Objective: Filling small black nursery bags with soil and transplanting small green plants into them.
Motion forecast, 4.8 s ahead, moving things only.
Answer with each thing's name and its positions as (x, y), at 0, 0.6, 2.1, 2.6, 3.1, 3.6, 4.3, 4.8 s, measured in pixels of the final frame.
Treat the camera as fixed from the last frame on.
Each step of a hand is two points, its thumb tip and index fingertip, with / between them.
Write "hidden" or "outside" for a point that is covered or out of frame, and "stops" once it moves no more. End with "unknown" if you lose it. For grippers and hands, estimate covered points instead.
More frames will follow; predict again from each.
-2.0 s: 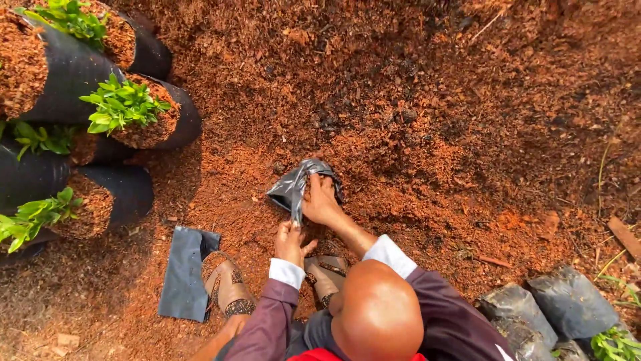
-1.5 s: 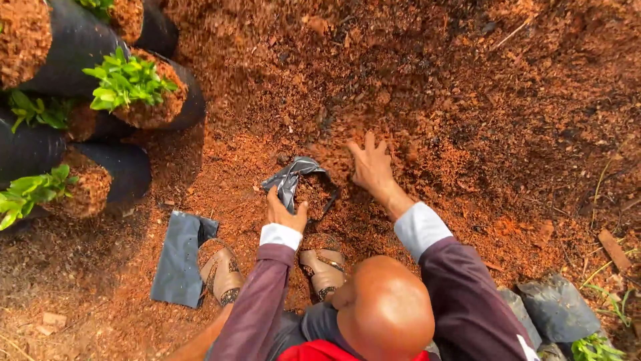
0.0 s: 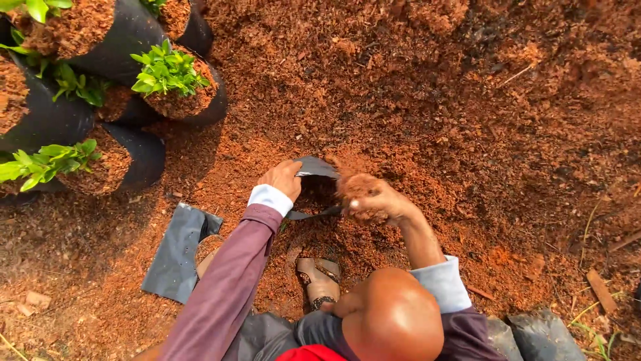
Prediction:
large black nursery bag: (314, 189) (312, 183) (298, 158) (298, 168) (296, 177) (299, 175) (320, 205) (315, 207)
left hand: (292, 175)/(296, 162) (293, 184)/(272, 154) (245, 144)/(235, 144) (262, 177)/(255, 177) (258, 187)/(269, 156) (260, 189)/(273, 156) (316, 220)/(296, 177) (276, 197)/(281, 188)
right hand: (349, 201)/(343, 181) (362, 237)/(362, 221) (359, 166)/(366, 180) (304, 252)/(305, 240) (342, 208)/(357, 193) (316, 221)/(318, 211) (328, 217)/(372, 206) (353, 233)/(348, 242)

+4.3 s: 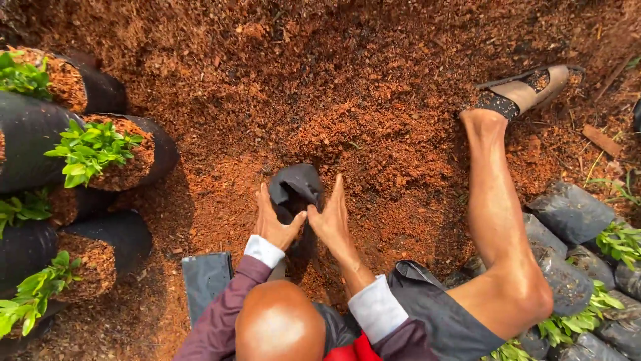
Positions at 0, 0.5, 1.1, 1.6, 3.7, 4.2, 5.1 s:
large black nursery bag: (295, 199) (285, 214) (309, 222) (306, 224) outside stops
green seedling with root ball: (583, 315) (583, 315) (583, 315) (583, 315) (616, 302) outside (258, 98)
small black plastic seedling bag: (565, 283) (565, 283) (565, 283) (565, 283) (607, 274) outside (283, 169)
left hand: (300, 214)/(260, 185) (252, 214)/(252, 202) (286, 181)/(282, 158) (284, 195)/(281, 175) (392, 96)/(397, 69) (457, 188)/(457, 93) (228, 161)/(271, 135)
right hand: (308, 205)/(342, 174) (337, 208)/(338, 217) (286, 210)/(289, 182) (290, 236)/(292, 228) (598, 273)/(593, 283) (591, 228)/(613, 210) (334, 123)/(332, 102)

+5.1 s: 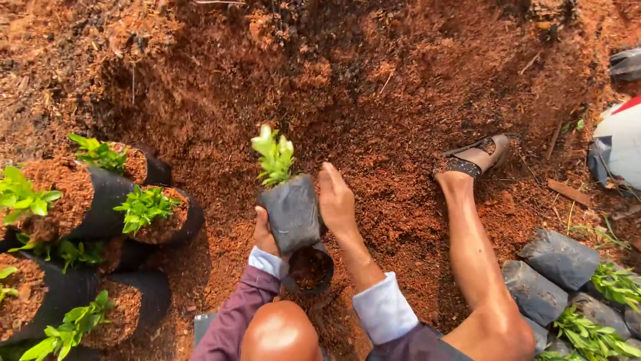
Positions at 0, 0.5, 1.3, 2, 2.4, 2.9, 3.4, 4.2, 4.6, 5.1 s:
large black nursery bag: (309, 269) (309, 269) (309, 269) (309, 269) (309, 269) (309, 269) (309, 269) (314, 256) (316, 250) (311, 236)
green seedling with root ball: (275, 162) (277, 146) (217, 195) (215, 206) (266, 216) hidden hidden (352, 248) (386, 262) (304, 278)
small black plastic seedling bag: (293, 213) (303, 205) (273, 227) (272, 232) (299, 229) hidden outside hidden hidden hidden
left hand: (254, 207)/(286, 190) (245, 205)/(246, 167) (221, 243)/(265, 206) (214, 244)/(252, 209) (234, 221)/(275, 196) (547, 219)/(548, 155) (390, 132)/(434, 86) (315, 271)/(306, 208) (321, 265)/(327, 260) (298, 232)/(315, 238)
right hand: (324, 173)/(327, 163) (341, 188)/(311, 181) (284, 269)/(312, 212) (305, 266)/(312, 228) (329, 239)/(322, 206) outside (638, 152)/outside (370, 226)/(350, 225) (380, 225)/(355, 218) (331, 235)/(319, 243)

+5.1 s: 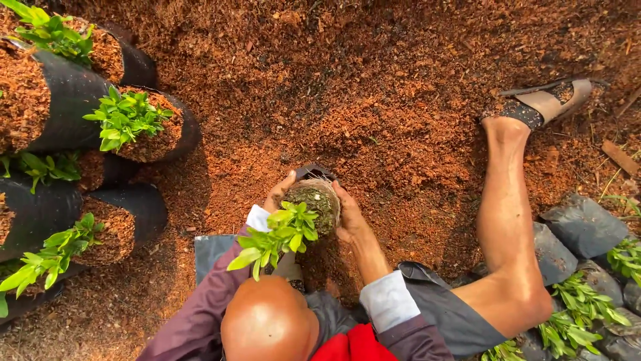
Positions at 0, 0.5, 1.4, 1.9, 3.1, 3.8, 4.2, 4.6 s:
large black nursery bag: (314, 176) (314, 176) (312, 195) (301, 184) (300, 188) (295, 176) (304, 173) (310, 168)
green seedling with root ball: (297, 221) (315, 216) (313, 220) (314, 213) stops
left hand: (298, 172)/(316, 180) (306, 185)/(317, 199) (298, 190)/(303, 186) (289, 174)/(294, 170) (280, 185)/(277, 186) (266, 190)/(252, 184) (281, 177)/(267, 161) (289, 180)/(275, 162)
right hand: (335, 181)/(319, 185) (322, 197)/(325, 182) (379, 114)/(426, 125) (316, 160)/(324, 136) (323, 180)/(324, 165) unknown

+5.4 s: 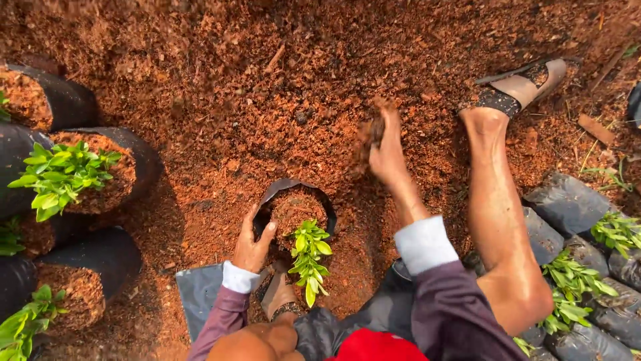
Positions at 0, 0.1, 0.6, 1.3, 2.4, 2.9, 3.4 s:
large black nursery bag: (296, 213) (296, 213) (289, 214) (288, 219) (282, 217) (277, 216) (289, 219)
left hand: (273, 224)/(254, 205) (271, 222)/(253, 205) (272, 213)/(261, 197) (289, 257)/(285, 216) (240, 245)/(238, 243) (252, 225)/(246, 204) (250, 223)/(243, 215)
right hand: (364, 145)/(369, 116) (336, 154)/(347, 110) (320, 214)/(305, 177) (325, 242)/(292, 211) (319, 198)/(306, 164) (296, 219)/(293, 185) (319, 223)/(323, 191)

